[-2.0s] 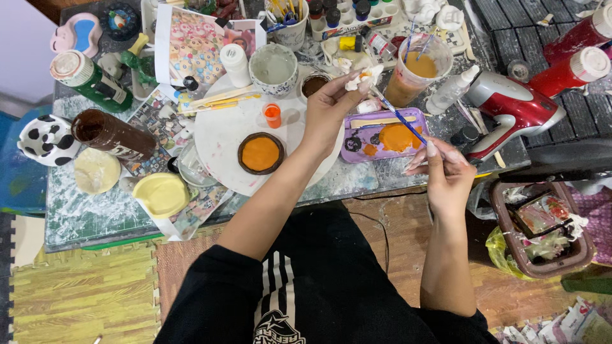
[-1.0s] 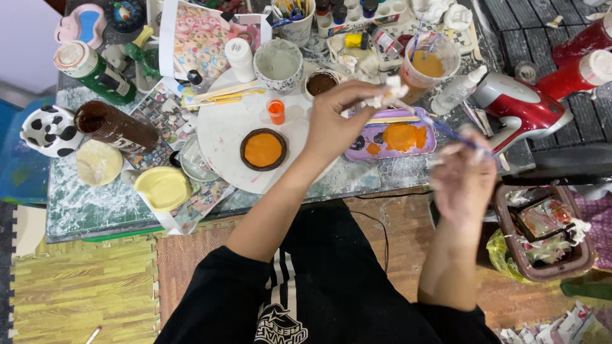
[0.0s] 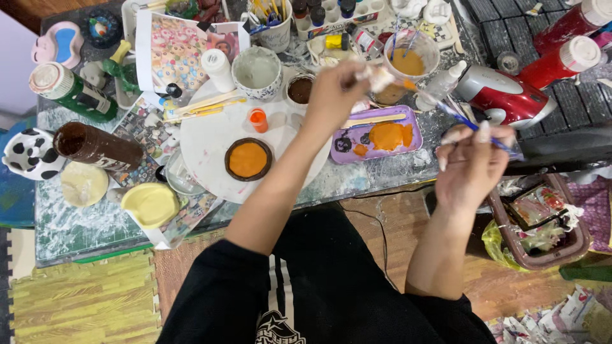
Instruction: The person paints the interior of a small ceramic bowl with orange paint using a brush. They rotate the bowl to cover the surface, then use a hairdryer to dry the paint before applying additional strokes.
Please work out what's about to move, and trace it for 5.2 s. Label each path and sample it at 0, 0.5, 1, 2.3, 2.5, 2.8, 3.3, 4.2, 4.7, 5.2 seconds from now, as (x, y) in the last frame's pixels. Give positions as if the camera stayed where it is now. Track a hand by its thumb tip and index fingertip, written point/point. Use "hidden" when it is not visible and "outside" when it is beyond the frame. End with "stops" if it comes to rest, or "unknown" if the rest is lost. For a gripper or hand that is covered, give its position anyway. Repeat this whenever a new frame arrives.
blue paintbrush with orange-stained bristles: (463, 120) (400, 102) (387, 91) (431, 87) (387, 90) (334, 70) (334, 69) (349, 84) (350, 53) (384, 32)
blue paintbrush with reddish-brown bristles: hidden hidden hidden hidden hidden hidden (439, 18) (418, 51) (449, 11) (460, 9)
crumpled paint-stained white tissue: (377, 76) (396, 114) (387, 126) (361, 71) (356, 63) stops
left hand: (369, 85)/(369, 71) (378, 123)/(392, 111) (374, 126)/(378, 108) (374, 80)/(367, 51) (387, 112)/(393, 100) (343, 84)/(358, 86) (342, 92)/(352, 106) (353, 100)/(357, 115) (369, 81)/(361, 80) (401, 65)/(386, 52)
right hand: (486, 129)/(484, 133) (409, 123)/(412, 117) (399, 127)/(402, 134) (431, 127)/(419, 135) (393, 133)/(388, 134) (432, 63)/(439, 49) outside (428, 45)/(432, 46) outside (482, 1)/(477, 2)

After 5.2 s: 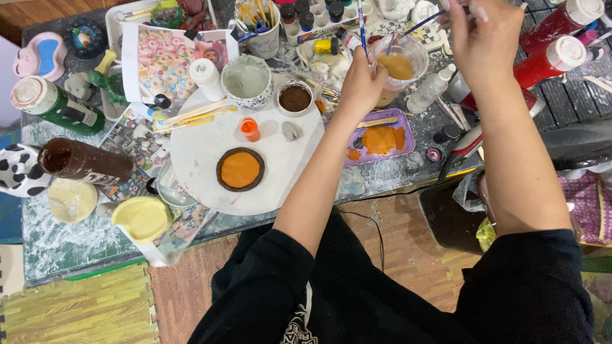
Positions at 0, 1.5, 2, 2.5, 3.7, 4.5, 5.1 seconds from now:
blue paintbrush with orange-stained bristles: (363, 38) hidden hidden hidden (306, 84) stops
blue paintbrush with reddish-brown bristles: (435, 16) (464, 59) (458, 68) (453, 73) (412, 141) (417, 140) (420, 112)
crumpled paint-stained white tissue: (335, 69) hidden hidden (344, 68) (348, 98) (337, 89) (345, 71)
left hand: (382, 69)/(367, 57) (324, 60)/(326, 63) (319, 45)/(320, 46) (326, 75)/(325, 71) (340, 118)/(338, 99) (320, 104)/(334, 98) (329, 62)/(328, 47)
right hand: (456, 7)/(450, 9) (518, 53)/(502, 61) (513, 57)/(498, 70) (506, 68)/(494, 77) (449, 151)/(452, 157) (462, 154)/(465, 155) (463, 132)/(459, 134)

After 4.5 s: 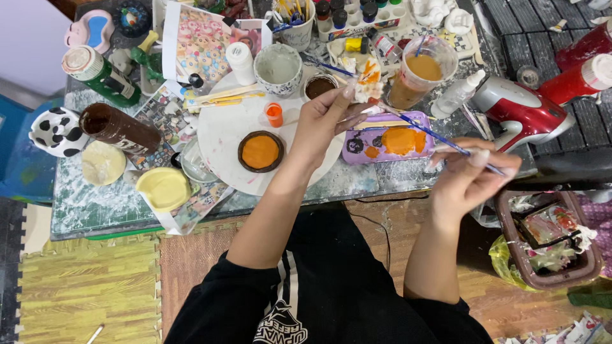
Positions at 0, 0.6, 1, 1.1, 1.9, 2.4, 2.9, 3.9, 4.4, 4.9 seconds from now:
blue paintbrush with reddish-brown bristles: (439, 138) (445, 112) (446, 118) (446, 117) (417, 122) (415, 131) (422, 137) (362, 124) (338, 122) (350, 163)
crumpled paint-stained white tissue: (365, 81) (374, 66) (374, 84) stops
small brown bowl with orange interior: (260, 151) (260, 151) (260, 151) (260, 151) (260, 151) (260, 151) (260, 151) (260, 151) (282, 170) (268, 201)
left hand: (347, 93)/(360, 90) (360, 54)/(361, 41) (335, 67)/(344, 54) (313, 74)/(316, 60) (242, 183)/(226, 154) (250, 203)/(230, 171) (267, 241)/(267, 223) (243, 213)/(238, 203) (233, 189)/(234, 168) (251, 174)/(294, 154)
right hand: (484, 155)/(487, 157) (487, 135)/(482, 138) (488, 136)/(475, 133) (477, 133)/(469, 132) (442, 130)/(443, 137) (436, 140)/(439, 145) (444, 149)/(447, 153) (348, 148)/(354, 139) (285, 170)/(321, 149) (271, 218)/(306, 188)

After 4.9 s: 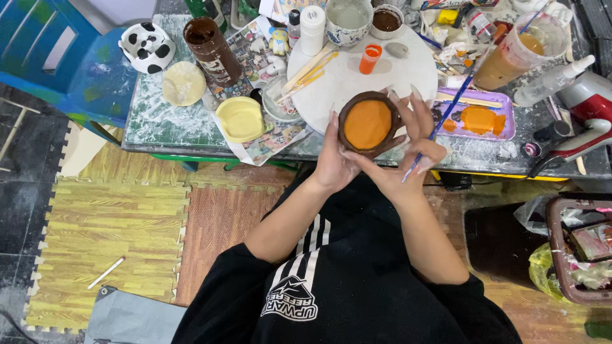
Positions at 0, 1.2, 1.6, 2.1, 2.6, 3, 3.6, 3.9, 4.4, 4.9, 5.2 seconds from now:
blue paintbrush with reddish-brown bristles: (451, 105) outside outside outside outside (504, 131) (522, 169) (523, 183) (467, 185) (466, 184) (456, 188)
small brown bowl with orange interior: (368, 124) (341, 54) (335, 54) (336, 56) (338, 55) (357, 80) (378, 150) (381, 155) (383, 160) stops
left hand: (333, 112)/(375, 103) (302, 61)/(337, 39) (295, 59)/(329, 38) (305, 63)/(330, 40) (305, 58)/(336, 31) (320, 73)/(361, 41) (347, 134)/(376, 96) (336, 123)/(399, 108) (342, 125)/(409, 122) (342, 128)/(407, 123) (341, 130)/(408, 125)
right hand: (349, 154)/(398, 125) outside outside outside outside (544, 135)/(531, 131) (550, 184)/(537, 179) (533, 186)/(542, 189) (464, 179)/(488, 178) (462, 177)/(484, 178) (452, 182)/(472, 186)

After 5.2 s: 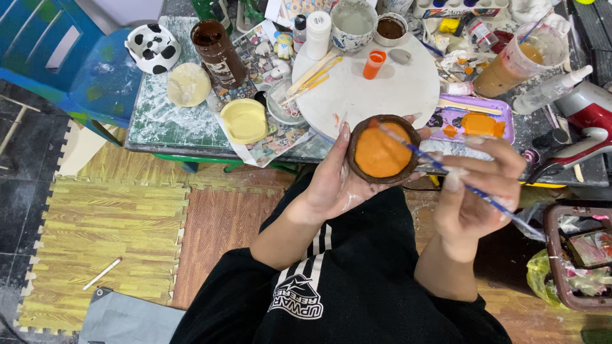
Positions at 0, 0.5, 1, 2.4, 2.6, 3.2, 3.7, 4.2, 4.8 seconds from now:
blue paintbrush with reddish-brown bristles: (455, 178) (469, 177) (450, 179) (461, 177) (462, 177) (470, 180) (475, 190) (475, 201) (464, 210)
small brown bowl with orange interior: (383, 149) (380, 145) (378, 142) (369, 136) (369, 136) (368, 137) (364, 137) stops
left hand: (342, 120)/(408, 116) (340, 121)/(398, 112) (341, 120)/(393, 105) (340, 129)/(375, 103) (340, 129)/(374, 101) (338, 131)/(375, 96) (333, 136)/(370, 95) (333, 138)/(367, 93) (330, 140)/(366, 92)
right hand: (450, 172)/(470, 176) (452, 172)/(471, 178) (446, 172)/(466, 177) (458, 171)/(479, 178) (465, 171)/(482, 181) (476, 175)/(489, 182) (478, 179)/(491, 185) (476, 195)/(491, 198) (466, 205)/(480, 207)

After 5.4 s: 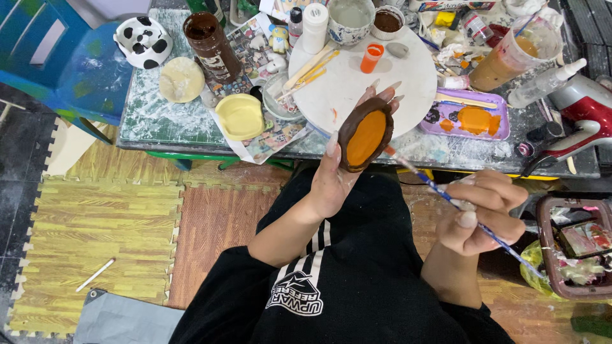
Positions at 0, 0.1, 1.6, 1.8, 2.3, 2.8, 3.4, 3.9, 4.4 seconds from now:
blue paintbrush with reddish-brown bristles: (463, 209) (461, 210) (441, 7) (417, 8) (499, 18) (453, 109) (443, 90) (443, 89) (486, 130)
small brown bowl with orange interior: (365, 136) (366, 136) (336, 101) (337, 98) (339, 103) (342, 106) (383, 127) (381, 135) (368, 128)
left hand: (335, 139)/(370, 88) (336, 140)/(370, 90) (300, 92)/(328, 59) (301, 90)/(323, 57) (295, 87)/(341, 56) (313, 108)/(341, 83) (345, 123)/(376, 106) (347, 127)/(376, 118) (337, 117)/(371, 91)
right hand: (464, 207)/(476, 209) (463, 206)/(476, 208) (446, 6)/(455, 1) (425, 5)/outside (525, 35)/(523, 30) (478, 130)/(460, 119) (454, 111)/(444, 96) (455, 107)/(446, 91) (503, 143)/(493, 136)

